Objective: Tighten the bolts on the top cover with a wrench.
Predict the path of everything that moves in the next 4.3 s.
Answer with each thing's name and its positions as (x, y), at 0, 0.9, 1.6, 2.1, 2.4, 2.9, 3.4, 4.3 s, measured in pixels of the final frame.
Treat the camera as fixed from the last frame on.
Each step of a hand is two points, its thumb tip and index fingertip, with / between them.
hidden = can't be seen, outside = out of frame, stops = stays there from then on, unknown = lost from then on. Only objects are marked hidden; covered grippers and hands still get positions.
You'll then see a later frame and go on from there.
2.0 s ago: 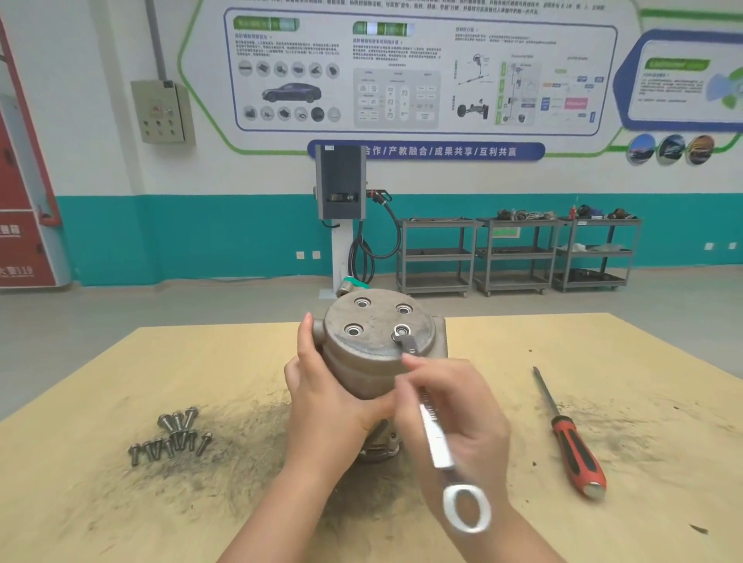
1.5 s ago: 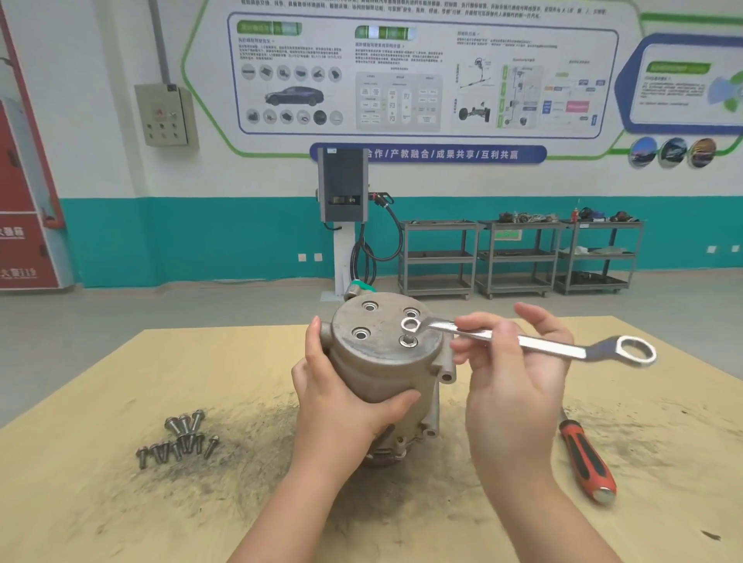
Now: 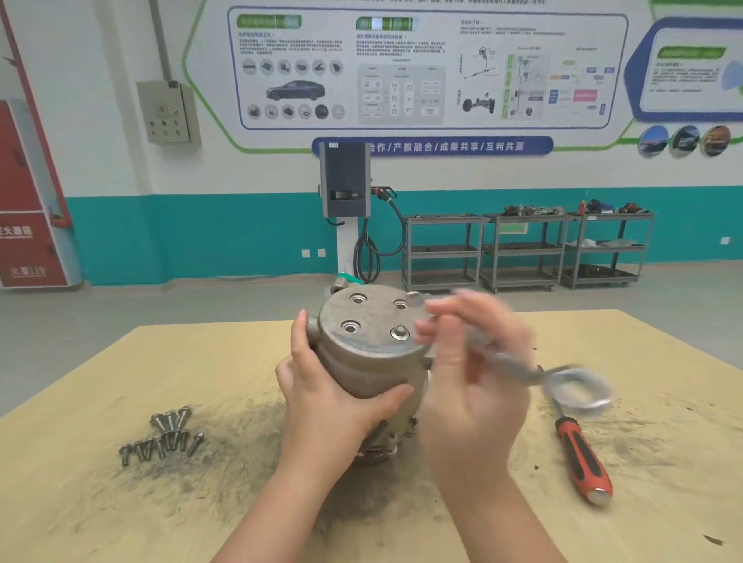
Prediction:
silver offset ring wrench: (493, 353) (473, 311) (491, 379) (363, 364) (482, 330) (470, 306) (438, 411) (472, 315)
steel hex bolt: (399, 333) (396, 332) (399, 331) (394, 333) (390, 335) (392, 333) (380, 339) (381, 335)
right hand: (447, 314)/(453, 292) (466, 304)/(469, 290) (464, 361)/(459, 350) (356, 340)/(345, 316) (472, 324)/(480, 311) (467, 300)/(464, 290) (393, 374)/(377, 364) (461, 307)/(451, 284)

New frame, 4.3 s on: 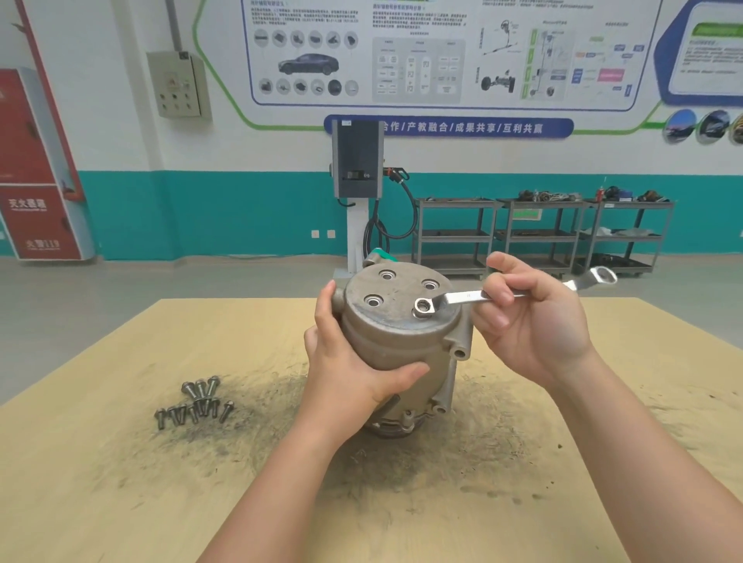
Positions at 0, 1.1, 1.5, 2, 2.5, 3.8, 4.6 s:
silver offset ring wrench: (511, 293) (478, 324) (482, 323) (480, 322) (476, 320) (501, 287) (420, 400)
grey metal compressor: (398, 345) (414, 336) (409, 343) (410, 340) (409, 345) (391, 341) (402, 349)
steel hex bolt: (424, 309) (445, 284) stops
steel hex bolt: (211, 387) (211, 387) (239, 353) (273, 312) hidden (401, 312) (422, 302)
left hand: (433, 375)/(334, 274) (437, 350)/(347, 284) (209, 377)/(228, 372) (269, 301)/(286, 300) (408, 294)/(412, 290) (413, 355)/(288, 279) (403, 367)/(356, 301)
right hand: (500, 284)/(490, 261) (435, 300)/(440, 285) (443, 308)/(445, 287) (438, 296)/(441, 284) (435, 308)/(437, 287) (500, 252)/(495, 255) (397, 380)/(393, 365)

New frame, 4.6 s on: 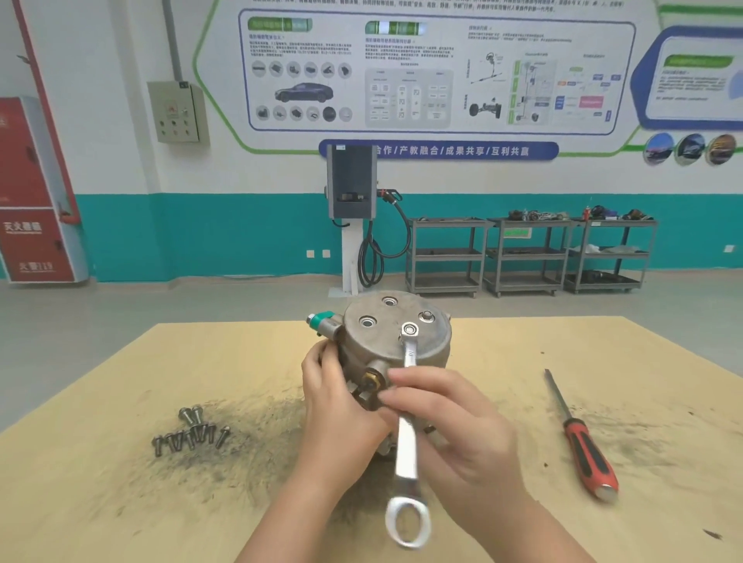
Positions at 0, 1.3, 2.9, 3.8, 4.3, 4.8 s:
silver offset ring wrench: (407, 424) (395, 419) (405, 363) (494, 312) (504, 358) (328, 340)
left hand: (393, 391)/(349, 328) (384, 389)/(347, 339) (388, 390)/(350, 336) (412, 405)/(347, 329) (415, 405)/(348, 331) (383, 386)/(343, 329)
right hand: (386, 405)/(382, 392) (375, 398)/(376, 387) (379, 343)/(376, 319) (494, 309)/(499, 298) (492, 351)/(499, 340) (332, 335)/(327, 322)

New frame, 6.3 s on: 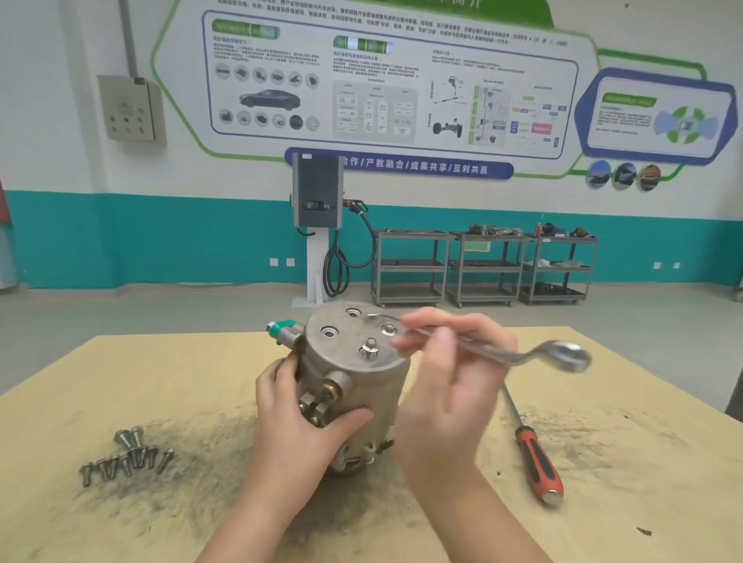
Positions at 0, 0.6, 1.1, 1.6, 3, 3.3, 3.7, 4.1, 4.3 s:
silver offset ring wrench: (470, 342) (443, 332) (455, 347) (343, 380) (471, 361) (459, 342) (456, 343) (292, 382) (386, 409)
left hand: (373, 421)/(310, 348) (367, 418)/(305, 344) (368, 415)/(304, 340) (343, 402)/(318, 359) (366, 416)/(305, 346) (370, 418)/(307, 344) (372, 415)/(305, 341) (349, 415)/(326, 354) (353, 396)/(308, 348)
right hand: (438, 329)/(436, 322) (441, 333)/(451, 321) (451, 339)/(460, 334) (336, 356)/(322, 331) (434, 338)/(448, 322) (452, 337)/(457, 320) (447, 338)/(448, 327) (307, 371)/(298, 356) (359, 369)/(359, 355)

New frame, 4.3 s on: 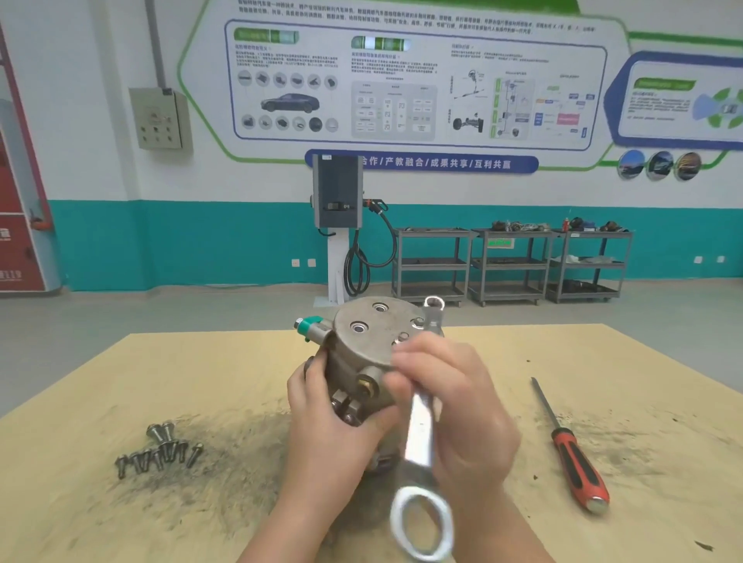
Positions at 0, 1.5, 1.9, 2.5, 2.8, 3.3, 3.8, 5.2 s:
silver offset ring wrench: (423, 406) (518, 334) (489, 332) (360, 378) (520, 340) (493, 342) (422, 384) (437, 394)
left hand: (382, 394)/(334, 344) (401, 415)/(340, 346) (403, 416)/(339, 345) (375, 408)/(359, 369) (400, 415)/(334, 341) (399, 418)/(332, 337) (391, 404)/(335, 338) (394, 408)/(333, 338)
right hand: (393, 364)/(392, 349) (489, 310)/(495, 294) (483, 325)/(487, 310) (352, 366)/(349, 354) (509, 331)/(514, 323) (492, 337)/(493, 331) (390, 351)/(384, 331) (407, 357)/(402, 336)

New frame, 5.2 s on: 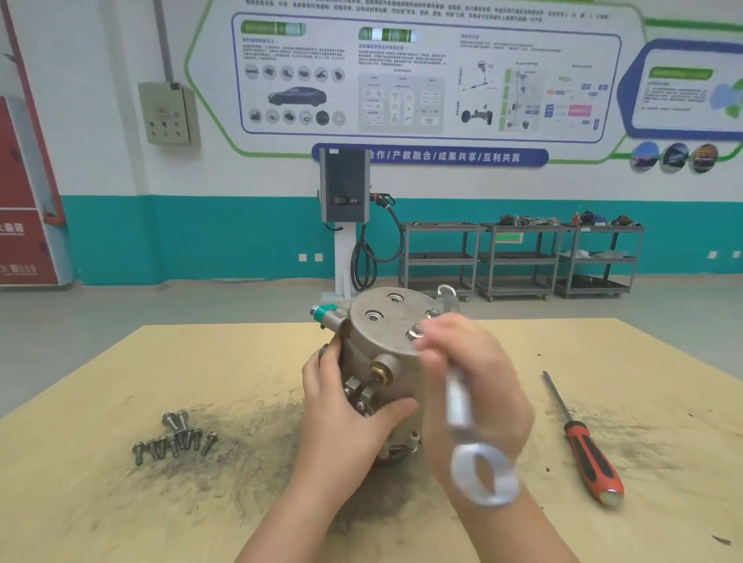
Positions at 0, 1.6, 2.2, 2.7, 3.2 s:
silver offset ring wrench: (456, 381) (533, 362) (504, 325) (500, 321) (394, 351)
left hand: (408, 398)/(345, 328) (421, 407)/(353, 326) (416, 411)/(351, 331) (415, 404)/(355, 338) (419, 396)/(378, 331)
right hand: (425, 344)/(420, 322) (491, 313)/(483, 302) (494, 318)/(499, 306) (489, 316)/(490, 305) (379, 321)/(373, 313)

